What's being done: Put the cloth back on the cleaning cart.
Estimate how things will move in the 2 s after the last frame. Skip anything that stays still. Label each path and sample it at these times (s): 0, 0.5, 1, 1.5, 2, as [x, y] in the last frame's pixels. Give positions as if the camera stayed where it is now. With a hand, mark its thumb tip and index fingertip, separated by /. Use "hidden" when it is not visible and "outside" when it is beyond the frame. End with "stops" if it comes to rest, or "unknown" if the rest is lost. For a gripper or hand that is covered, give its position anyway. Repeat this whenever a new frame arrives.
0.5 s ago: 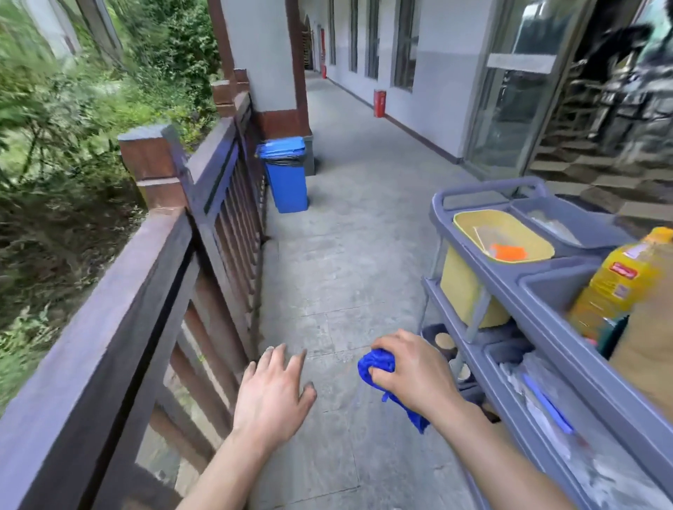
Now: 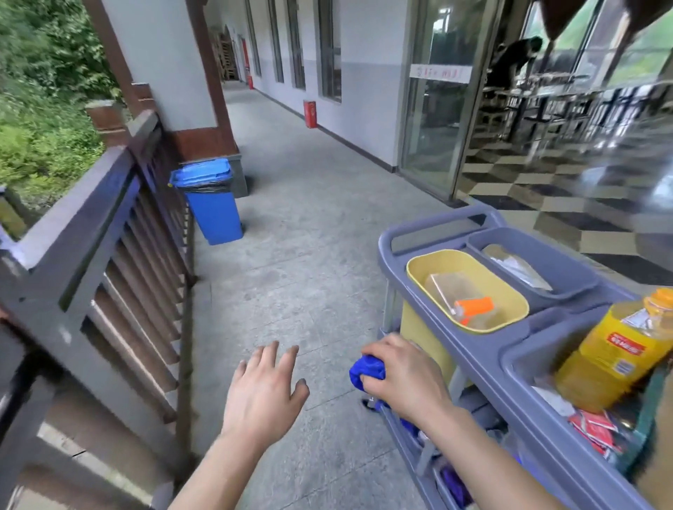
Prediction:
blue cleaning cloth: [372, 374] [404, 310] [487, 324] [503, 325] [502, 322]
left hand: [304, 378]/[294, 345] [360, 301]/[364, 283] [432, 299]/[439, 286] [460, 305]/[469, 297] [460, 308]/[473, 309]
right hand: [365, 375]/[360, 352] [398, 307]/[405, 294] [481, 316]/[492, 312] [492, 319]/[526, 319] [483, 313]/[518, 321]

